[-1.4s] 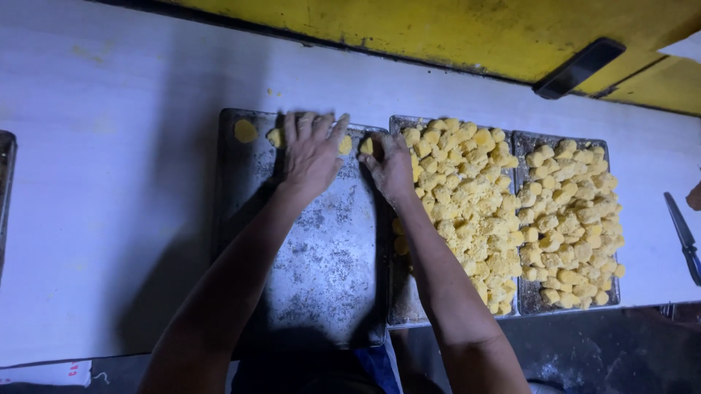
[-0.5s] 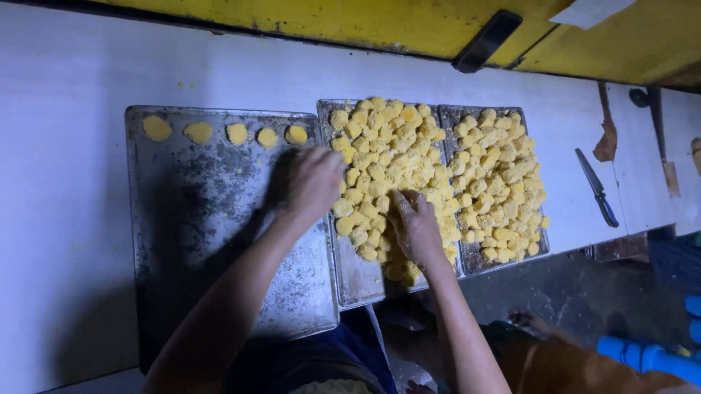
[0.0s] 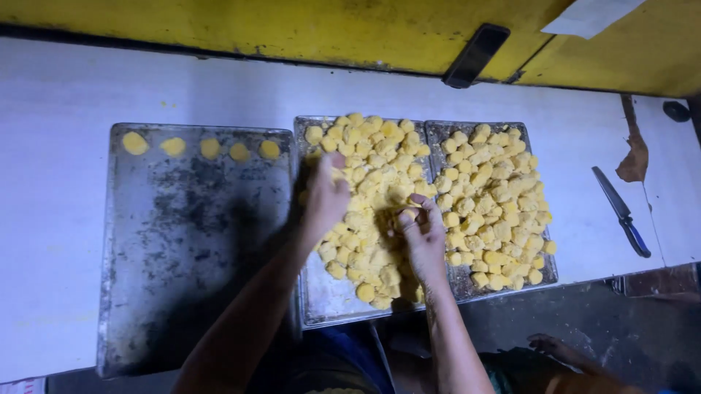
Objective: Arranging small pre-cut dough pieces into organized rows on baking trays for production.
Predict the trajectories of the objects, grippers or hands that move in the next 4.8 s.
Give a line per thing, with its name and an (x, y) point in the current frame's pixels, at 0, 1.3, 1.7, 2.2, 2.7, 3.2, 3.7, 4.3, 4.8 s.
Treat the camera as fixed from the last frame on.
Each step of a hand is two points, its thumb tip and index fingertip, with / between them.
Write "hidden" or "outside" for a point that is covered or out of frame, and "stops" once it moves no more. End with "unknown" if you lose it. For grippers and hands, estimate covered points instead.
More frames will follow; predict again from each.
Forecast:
yellow dough piece: hidden (176, 215) (169, 192) (166, 184) (167, 178) stops
yellow dough piece: hidden hidden hidden hidden hidden (253, 185) (255, 179) (255, 180) (267, 179)
left hand: (343, 181)/(343, 162) (164, 214)/(150, 202) (172, 195)/(155, 179) (165, 193)/(150, 172) (133, 185)/(125, 172) (178, 194)/(161, 159) (220, 190)/(218, 171) (130, 200)/(101, 170) outside
right hand: (405, 215)/(416, 201) (321, 176)/(344, 165) (283, 166)/(281, 163) (223, 170)/(235, 161) (217, 194)/(228, 181) (243, 199)/(252, 169) (247, 187)/(253, 167) (250, 186)/(246, 160) (260, 189)/(260, 164)

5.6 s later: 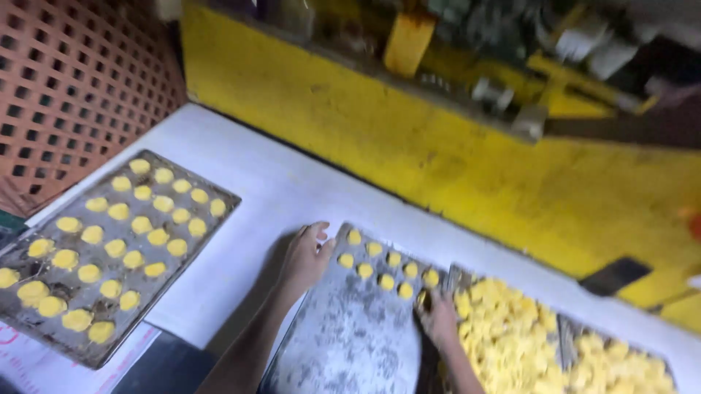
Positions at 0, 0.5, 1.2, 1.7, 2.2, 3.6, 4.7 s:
left hand: (331, 241)/(327, 229) (363, 243)/(363, 227) (414, 288)/(413, 276) outside/(545, 383) outside/(554, 386) (499, 374)/(487, 379) (429, 362)/(420, 345)
right hand: (418, 305)/(425, 286) (422, 305)/(431, 289) (538, 375)/(548, 363) outside (565, 372)/(573, 369) (484, 389)/(502, 357) (541, 378)/(558, 379)

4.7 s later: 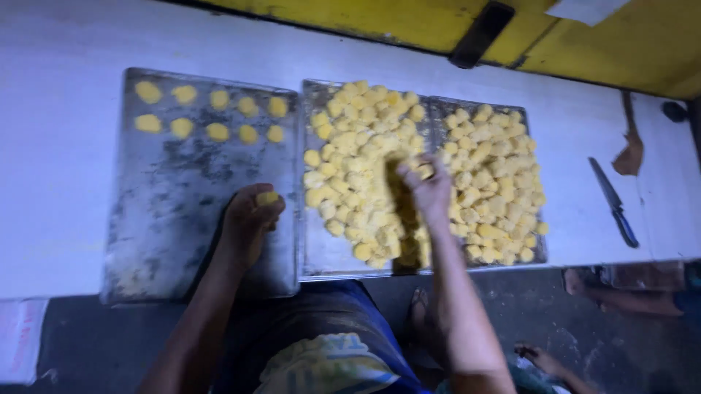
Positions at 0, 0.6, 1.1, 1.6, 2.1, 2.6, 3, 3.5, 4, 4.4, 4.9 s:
yellow dough piece: (266, 198) (182, 152) (183, 158) stops
left hand: (281, 203)/(272, 189) (177, 157)/(169, 152) (136, 164)/(124, 145) (128, 164)/(118, 143) (174, 171)/(163, 143) (224, 178)/(212, 146) (245, 177)/(240, 153) (322, 159)/(312, 152) (336, 164)/(332, 166) (361, 194)/(347, 181) (207, 221)/(202, 210)
right hand: (399, 174)/(416, 168) (200, 168)/(209, 156) (232, 168)/(245, 152) (236, 174)/(244, 153) (237, 170)/(249, 153) (267, 168)/(279, 154) (275, 177)/(277, 155) (351, 193)/(354, 183) (434, 185)/(438, 179) (392, 165)/(406, 161) (354, 145)/(366, 141)

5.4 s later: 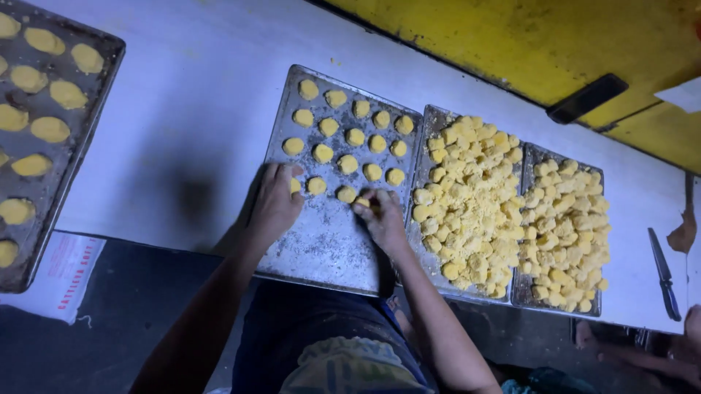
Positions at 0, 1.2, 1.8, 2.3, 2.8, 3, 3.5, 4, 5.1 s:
left hand: (301, 194)/(300, 175) (373, 205)/(375, 193) (295, 185)/(294, 170) (425, 221)/(418, 218) (444, 221)/(444, 214) (446, 191)/(431, 188) (443, 210)/(435, 194) (413, 237)/(402, 221) (298, 228)/(293, 208)
right hand: (351, 204)/(363, 195) (397, 219)/(401, 202) (385, 224)/(400, 201) (435, 233)/(446, 222) (523, 249)/(523, 245) (509, 246)/(516, 244) (461, 230)/(471, 217) (459, 208)/(466, 191) (360, 234)/(369, 225)

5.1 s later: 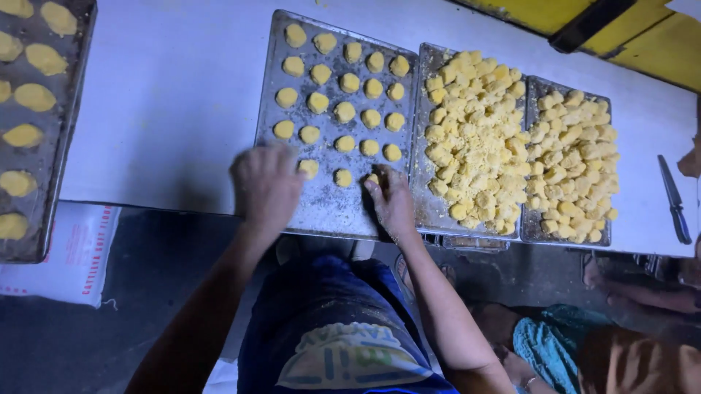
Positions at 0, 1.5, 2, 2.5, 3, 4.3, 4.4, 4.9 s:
left hand: (305, 174)/(297, 153) (293, 182)/(288, 143) (292, 140)/(280, 111) (438, 195)/(434, 187) (459, 176)/(452, 171) (459, 185)/(450, 164) (449, 191)/(451, 170) (432, 200)/(415, 193)
right hand: (367, 179)/(375, 170) (385, 189)/(399, 163) (349, 191)/(353, 179) (493, 208)/(500, 187) (502, 182)/(515, 175) (484, 177)/(495, 164) (512, 165)/(517, 154) (453, 178)/(457, 160)

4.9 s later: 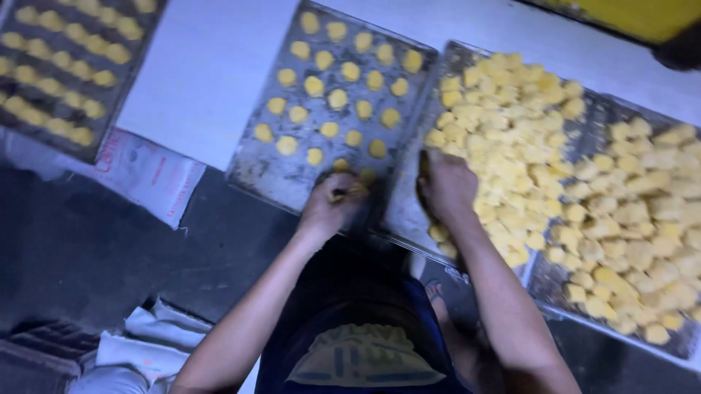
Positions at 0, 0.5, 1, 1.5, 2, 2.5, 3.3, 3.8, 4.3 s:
metal baking tray: (334, 118) (334, 118) (334, 118) (334, 118) (334, 118) (334, 118) (334, 118) (317, 125) (294, 158)
yellow dough piece: hidden (323, 196) (341, 210) (333, 199) (330, 205) stops
left hand: (367, 190)/(359, 181) (243, 157)/(253, 149) (231, 154)/(229, 143) (262, 187)/(263, 162) (294, 200)/(300, 173) (319, 205)/(318, 180) (225, 150)/(215, 118) (211, 134)/(214, 142) (178, 185)/(180, 182)
right hand: (421, 180)/(431, 161) (285, 188)/(296, 182) (296, 203)/(319, 184) (304, 203)/(317, 184) (328, 210)/(346, 189) (322, 210)/(342, 200) (348, 236)/(359, 241) (322, 239)/(341, 226) (338, 253)/(357, 212)

